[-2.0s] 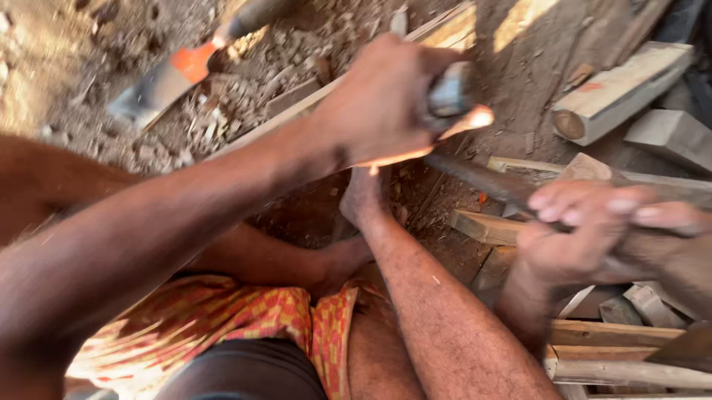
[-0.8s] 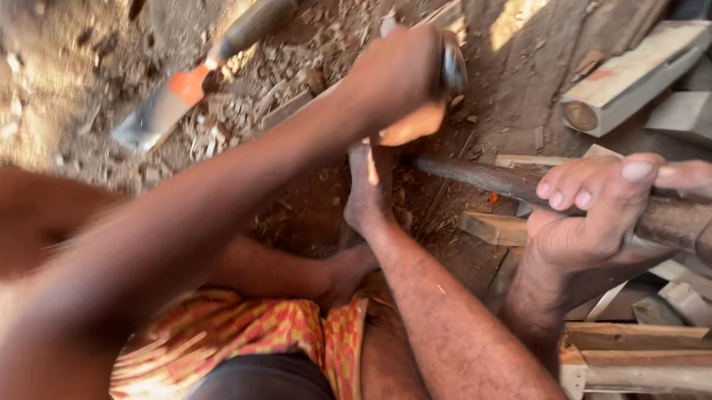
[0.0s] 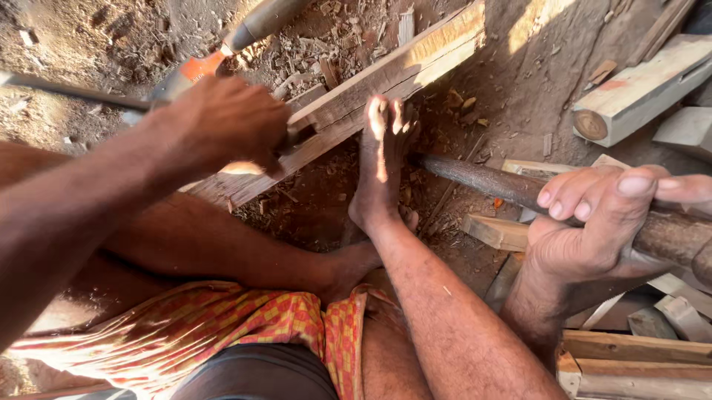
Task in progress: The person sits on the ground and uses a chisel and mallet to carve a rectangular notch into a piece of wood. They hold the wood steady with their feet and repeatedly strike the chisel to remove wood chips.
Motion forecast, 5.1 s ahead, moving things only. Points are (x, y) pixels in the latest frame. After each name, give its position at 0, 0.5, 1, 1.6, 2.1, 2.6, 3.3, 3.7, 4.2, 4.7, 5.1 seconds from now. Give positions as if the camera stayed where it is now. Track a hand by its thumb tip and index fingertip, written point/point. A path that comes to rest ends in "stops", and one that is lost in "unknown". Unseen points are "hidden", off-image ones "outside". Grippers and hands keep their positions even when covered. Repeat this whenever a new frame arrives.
narrow chisel with metal-ringed wooden handle: (142, 106) (184, 99) (227, 73) (384, 105) (383, 123) (382, 132) (220, 195) (205, 69) (214, 92) stops
iron-headed adze with wooden handle: (617, 220) (618, 200) (627, 228) (601, 270) (484, 168) (545, 196) (613, 226) (622, 206) (610, 171) (604, 165) (623, 127)
wooden beam with rectangular notch: (328, 120) (328, 120) (328, 120) (328, 120) (328, 120) (328, 120) (328, 120) (328, 120) (375, 131) (332, 80) (332, 75)
left hand: (291, 151)/(279, 140) (271, 110)/(267, 116) (335, 73)/(315, 73) (450, 162)/(393, 144) (404, 174)/(417, 153) (393, 167)/(403, 144) (311, 211)/(276, 187) (277, 30)/outside (369, 162)/(418, 100) (310, 93)/outside (302, 78)/outside
right hand: (633, 180)/(613, 189) (607, 148)/(621, 161) (608, 174)/(652, 178) (590, 214)/(624, 225) (517, 133)/(546, 130) (479, 107)/(509, 104) (568, 172)/(600, 189) (568, 149)/(602, 159) (560, 120)/(568, 137) (567, 109)/(591, 116) (589, 96)/(623, 99)

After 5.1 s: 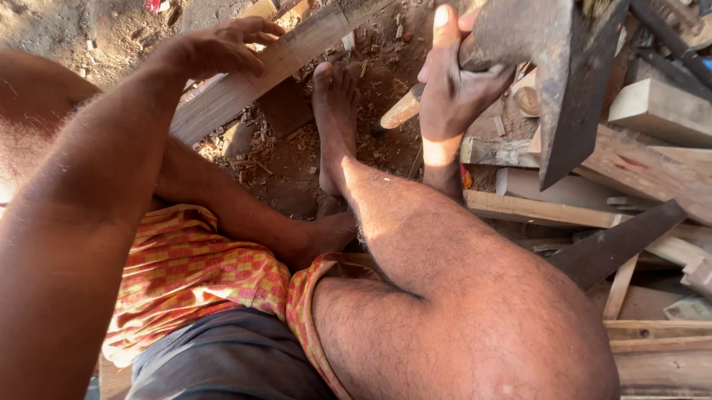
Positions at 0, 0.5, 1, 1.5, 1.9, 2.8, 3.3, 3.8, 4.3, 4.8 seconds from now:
narrow chisel with metal-ringed wooden handle: (201, 95) (201, 95) (201, 95) (201, 95) (207, 92) (222, 87) outside outside (314, 65) (285, 22)
iron-headed adze with wooden handle: (484, 47) (497, 57) (499, 49) (499, 45) (494, 34) (477, 90) (482, 111) (479, 119) (543, 53) (484, 106)
wooden beam with rectangular notch: (278, 62) (285, 61) (279, 66) (274, 63) (292, 67) (278, 68) stops
left hand: (264, 80)/(288, 32) (264, 86)/(287, 26) (271, 94)/(301, 26) (269, 96)/(298, 22) (286, 92)/(311, 45) (257, 72)/(254, 71) outside (325, 37)/(316, 41) (357, 117)/(359, 60) (321, 79)/(342, 50)
right hand: (448, 29)/(472, 25) (467, 25)/(471, 19) (465, 16)/(478, 25) (461, 14)/(473, 24) (448, 11)/(460, 17) (441, 57)/(477, 58) (459, 82)/(495, 84) (457, 93)/(487, 91) (423, 96)/(440, 78) (445, 90)/(478, 83)

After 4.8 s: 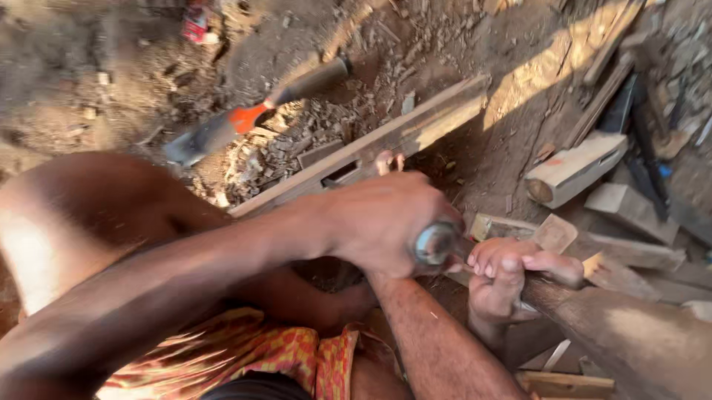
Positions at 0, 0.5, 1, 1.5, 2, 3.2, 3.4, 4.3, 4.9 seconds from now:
narrow chisel with metal-ringed wooden handle: (435, 243) (447, 150) (458, 171) (472, 165) (489, 131) (473, 130) (475, 146) (490, 134) (489, 151)
iron-headed adze with wooden handle: (556, 298) (567, 286) (575, 298) (516, 226) (573, 281) (557, 298) (577, 297) (563, 297) (508, 221)
left hand: (434, 265)/(460, 240) (472, 212)/(455, 163) (493, 216)/(469, 185) (461, 192)/(464, 178) (487, 150)/(487, 126) (470, 164)/(448, 151) (479, 181)/(450, 170) (480, 159)/(471, 138) (490, 181)/(484, 161)
right hand: (521, 262)/(551, 264) (544, 250)/(569, 257) (561, 279)/(571, 272) (477, 234)/(491, 245) (554, 246)/(580, 255) (524, 261)/(563, 256) (473, 237)/(496, 225) (536, 267)/(554, 271) (402, 207)/(413, 209)

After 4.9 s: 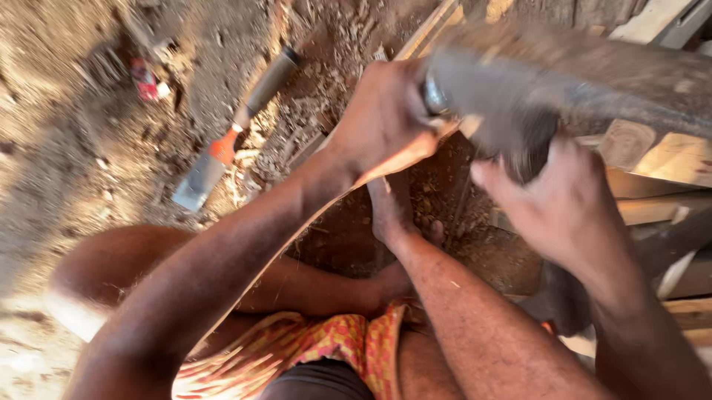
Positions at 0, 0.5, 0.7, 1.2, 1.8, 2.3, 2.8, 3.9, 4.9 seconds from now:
narrow chisel with metal-ringed wooden handle: (435, 96) (438, 40) (431, 67) (444, 109) (433, 94) (437, 125) (452, 29) (433, 135) (437, 87)
iron-headed adze with wooden handle: (528, 150) (594, 217) (622, 228) (548, 145) (621, 240) (654, 228) (601, 195) (601, 187) (620, 238)
left hand: (470, 121)/(460, 97) (465, 67)/(451, 51) (461, 101)/(431, 94) (451, 146)/(468, 88) (454, 129)/(435, 118) (443, 158)/(454, 141) (479, 60)/(460, 44) (460, 163)/(426, 152) (474, 121)/(438, 120)
right hand: (400, 173)/(415, 171) (549, 201)/(574, 195) (608, 224)/(631, 204) (407, 180)/(421, 185) (579, 198)/(601, 207) (362, 181)/(371, 182) (550, 172)/(582, 176) (362, 186)/(368, 176) (506, 177)/(538, 175)

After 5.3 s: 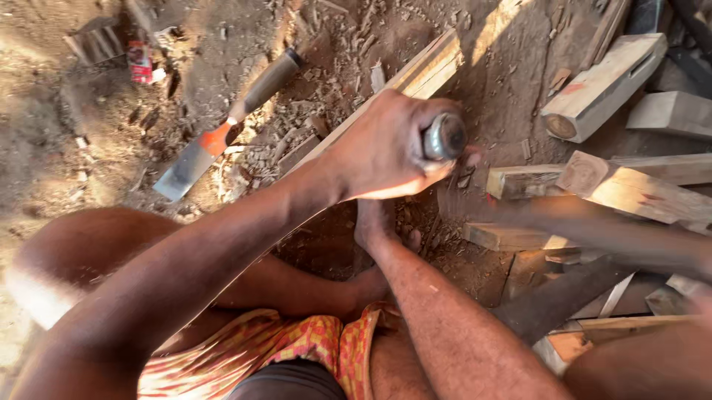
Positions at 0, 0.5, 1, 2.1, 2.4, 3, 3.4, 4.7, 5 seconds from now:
narrow chisel with metal-ringed wooden handle: (442, 138) (458, 58) (444, 119) (440, 121) (447, 121) (453, 104) (405, 147) (393, 144) (411, 140)
iron-headed adze with wooden handle: (623, 236) (551, 224) (621, 251) (602, 264) (639, 202) (645, 72) (551, 223) (569, 249) (602, 274)
left hand: (455, 162)/(445, 144) (486, 78)/(464, 70) (474, 151)/(448, 131) (471, 151)/(441, 134) (467, 152)/(453, 128) (440, 140)/(456, 116) (428, 164)/(432, 121) (429, 190)/(377, 153) (472, 178)/(422, 158)
right hand: (353, 186)/(361, 179) (499, 207)/(515, 206) (355, 192)/(365, 186) (381, 175)/(389, 173) (354, 180)/(360, 181) (343, 178)/(353, 186) (492, 180)/(515, 182) (471, 182)/(491, 183) (355, 189)/(361, 185)

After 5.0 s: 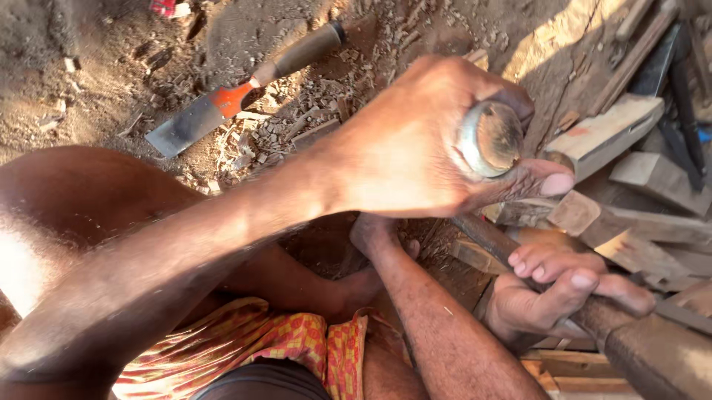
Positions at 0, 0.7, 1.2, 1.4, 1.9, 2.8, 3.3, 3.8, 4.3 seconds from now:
narrow chisel with metal-ringed wooden handle: (488, 139) (502, 161) (481, 183) (499, 149) (498, 103) (474, 160) (481, 144) (478, 96) (465, 134)
iron-headed adze with wooden handle: (590, 311) (648, 258) (660, 285) (654, 275) (570, 259) (523, 222) (620, 234) (559, 266) (561, 284)
left hand: (556, 191)/(489, 161) (510, 198)/(498, 171) (476, 205)/(476, 181) (476, 174)/(483, 152) (503, 132)/(493, 108) (499, 198)/(490, 165) (479, 182)/(479, 163) (480, 125)/(466, 117) (491, 169)/(449, 151)
right hand: (359, 185)/(366, 182) (357, 188)/(364, 189) (354, 191)/(361, 195) (352, 184)/(361, 191) (534, 224)/(549, 235) (357, 182)/(366, 192) (362, 175)/(371, 195) (517, 232)/(538, 242) (370, 171)/(382, 173)

